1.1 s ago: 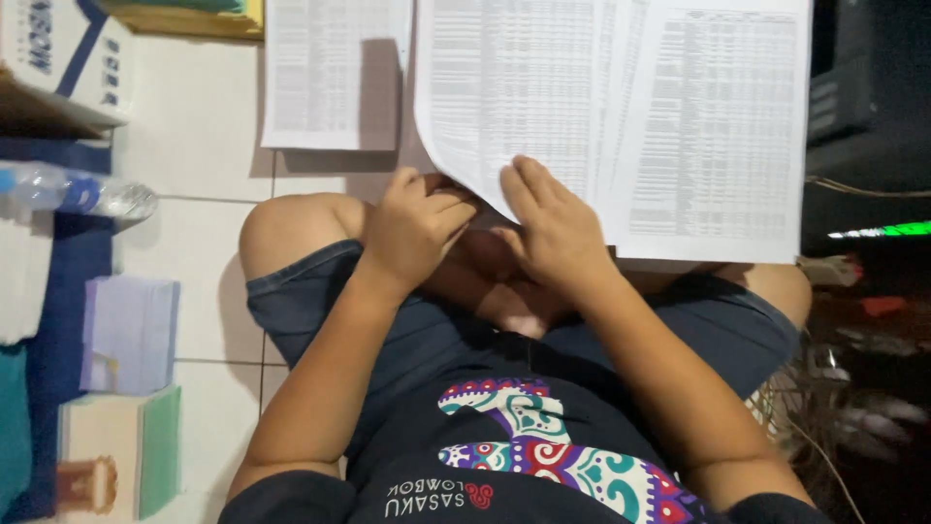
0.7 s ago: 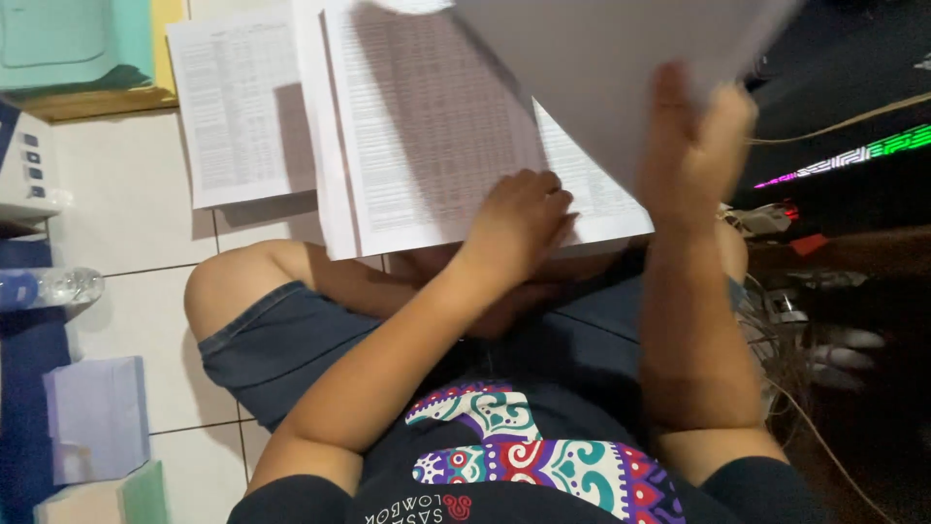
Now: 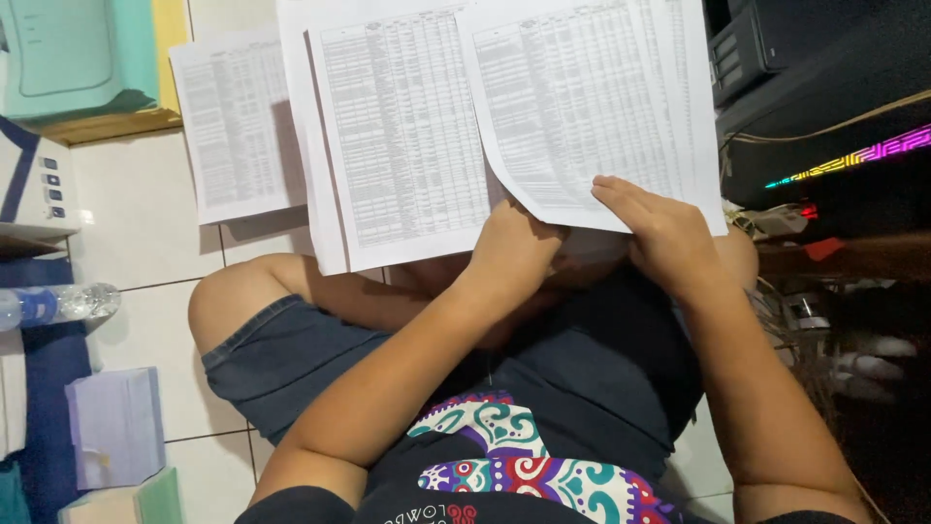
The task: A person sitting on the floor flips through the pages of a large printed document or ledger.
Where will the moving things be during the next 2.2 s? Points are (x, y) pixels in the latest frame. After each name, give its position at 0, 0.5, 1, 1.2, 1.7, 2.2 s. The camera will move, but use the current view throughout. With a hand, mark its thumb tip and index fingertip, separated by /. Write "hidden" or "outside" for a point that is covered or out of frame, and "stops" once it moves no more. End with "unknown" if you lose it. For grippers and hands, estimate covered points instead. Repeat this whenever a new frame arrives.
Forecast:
bundle of printed paper sheets: (582, 114) (585, 112) (585, 42) (433, 73) (404, 120) (476, 77)
left hand: (561, 244)/(556, 233) (544, 233)/(546, 244) (433, 236)/(413, 222) (404, 266)/(388, 238) (368, 258)/(371, 255) (303, 127)/(207, 106)
right hand: (634, 211)/(596, 190) (636, 223)/(592, 187) (635, 147)/(625, 133) (513, 166)/(467, 118) (423, 232)/(413, 201) (613, 124)/(614, 107)

